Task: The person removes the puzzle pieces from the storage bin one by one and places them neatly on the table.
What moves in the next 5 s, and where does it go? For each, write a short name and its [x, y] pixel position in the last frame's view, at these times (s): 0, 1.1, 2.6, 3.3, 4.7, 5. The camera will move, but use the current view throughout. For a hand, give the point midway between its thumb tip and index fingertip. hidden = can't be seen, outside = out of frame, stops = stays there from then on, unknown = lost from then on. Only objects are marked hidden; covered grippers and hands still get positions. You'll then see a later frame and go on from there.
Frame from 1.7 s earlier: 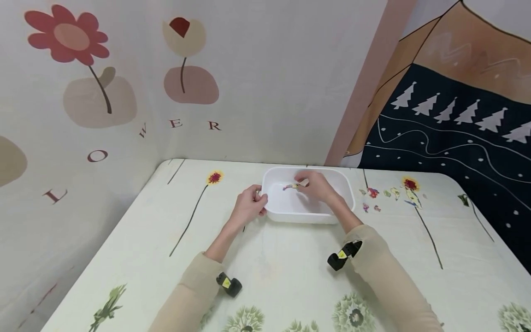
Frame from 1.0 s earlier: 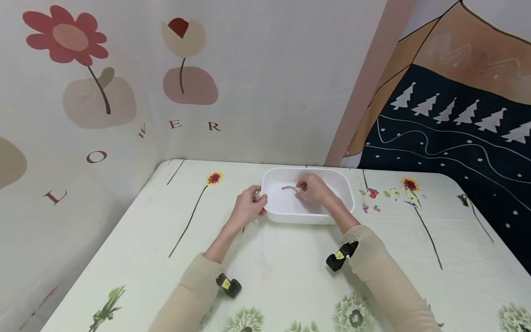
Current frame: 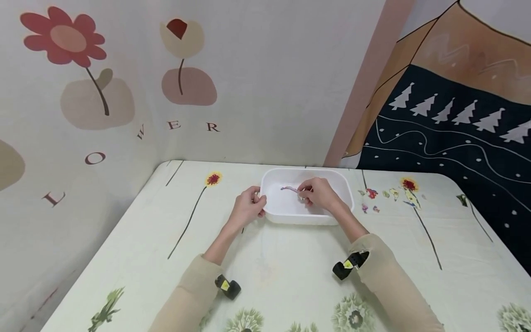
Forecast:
small yellow-green puzzle piece: [302, 193] hidden [386, 208] [388, 208] hidden hidden

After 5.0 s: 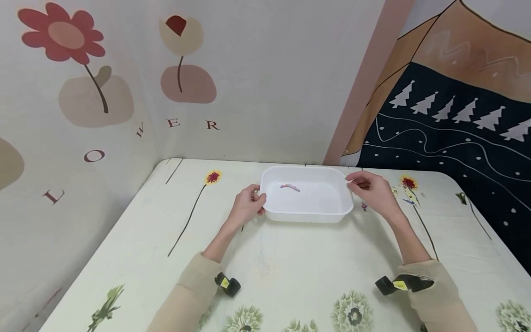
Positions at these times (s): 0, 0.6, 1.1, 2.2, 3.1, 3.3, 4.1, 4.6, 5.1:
curved pink-purple puzzle piece: [290, 186] [290, 186] [290, 186] [288, 189] [287, 186] [291, 184] [328, 179] [358, 182] [388, 193]
right hand: [343, 183] [309, 180] [294, 182] [290, 191] [287, 190] [290, 187] [326, 176] [359, 175] [381, 185]

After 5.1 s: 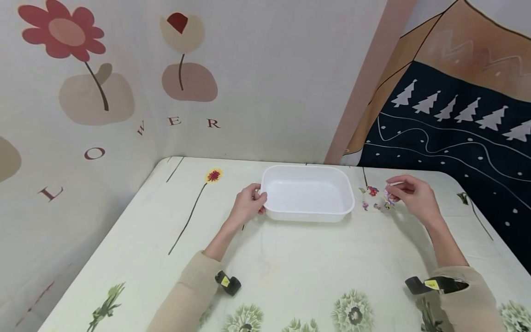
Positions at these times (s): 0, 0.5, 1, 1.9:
curved pink-purple puzzle piece: [389, 193] [406, 211] stops
right hand: [383, 185] [397, 201] [397, 203] [400, 200]

